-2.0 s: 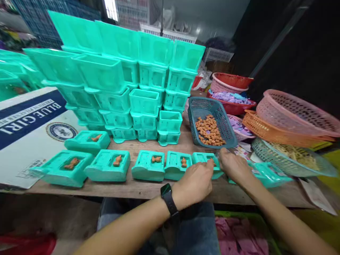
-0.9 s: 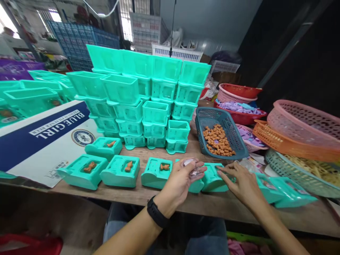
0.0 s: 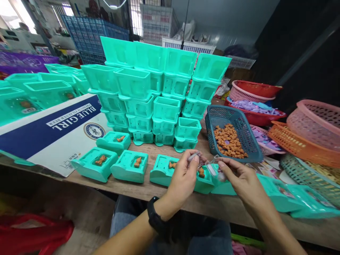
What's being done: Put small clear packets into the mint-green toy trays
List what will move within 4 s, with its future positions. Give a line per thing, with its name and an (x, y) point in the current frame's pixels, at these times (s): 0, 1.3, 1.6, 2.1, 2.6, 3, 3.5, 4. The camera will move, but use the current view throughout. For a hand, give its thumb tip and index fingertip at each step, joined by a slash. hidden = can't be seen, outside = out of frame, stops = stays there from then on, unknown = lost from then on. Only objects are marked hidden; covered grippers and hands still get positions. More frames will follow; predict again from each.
small clear packet: (213, 170) (217, 172) (217, 172) (216, 171) (214, 174) (221, 174) (232, 174) (232, 174)
small clear packet: (194, 158) hidden hidden hidden hidden (188, 163) (180, 166) (184, 167)
left hand: (203, 156)/(203, 158) (203, 182)/(206, 186) (203, 180)/(204, 187) (202, 181)/(205, 186) (202, 181)/(205, 186) (191, 160)/(194, 166) (184, 159)/(186, 167) (179, 156)/(185, 158)
right hand: (215, 163)/(213, 164) (212, 177)/(210, 164) (212, 178)/(208, 163) (214, 177)/(209, 161) (210, 178)/(207, 164) (206, 180)/(205, 159) (199, 185)/(195, 168) (192, 174)/(190, 167)

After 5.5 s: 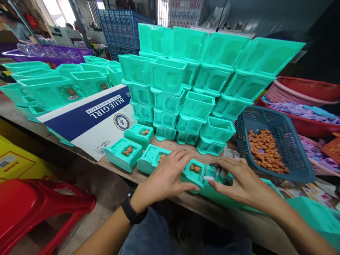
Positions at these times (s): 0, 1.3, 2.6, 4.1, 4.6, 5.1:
left hand: (200, 191)/(201, 157) (196, 169)/(194, 169) (195, 170)/(193, 172) (202, 163)/(204, 162) (184, 163)/(186, 159) (163, 169)/(163, 149)
right hand: (210, 177)/(206, 164) (204, 180)/(206, 173) (199, 178)/(204, 169) (302, 178)/(290, 176) (265, 176)/(272, 176) (277, 157)/(281, 164)

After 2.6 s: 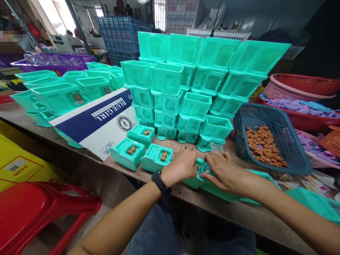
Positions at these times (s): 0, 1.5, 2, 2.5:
left hand: (196, 166)/(194, 168) (202, 159)/(203, 158) (184, 159)/(186, 155) (166, 166)/(164, 147)
right hand: (200, 173)/(204, 165) (297, 169)/(286, 169) (264, 170)/(271, 170) (273, 151)/(277, 157)

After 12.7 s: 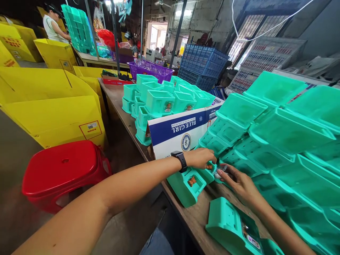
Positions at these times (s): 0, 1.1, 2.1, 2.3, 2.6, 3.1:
small clear packet: (220, 172) (218, 171) (209, 170) stops
small clear packet: hidden hidden (192, 161) (207, 174) (203, 186) (209, 189)
left hand: (206, 165)/(212, 167) (206, 166)/(209, 172) (188, 152)/(194, 148) (193, 164)/(197, 154) (197, 170)/(197, 168) (193, 199)/(193, 185)
right hand: (217, 171)/(215, 170) (213, 169)/(216, 172) (209, 167)/(204, 157) (205, 178)/(204, 158) (208, 190)/(202, 179) (215, 183)/(209, 179)

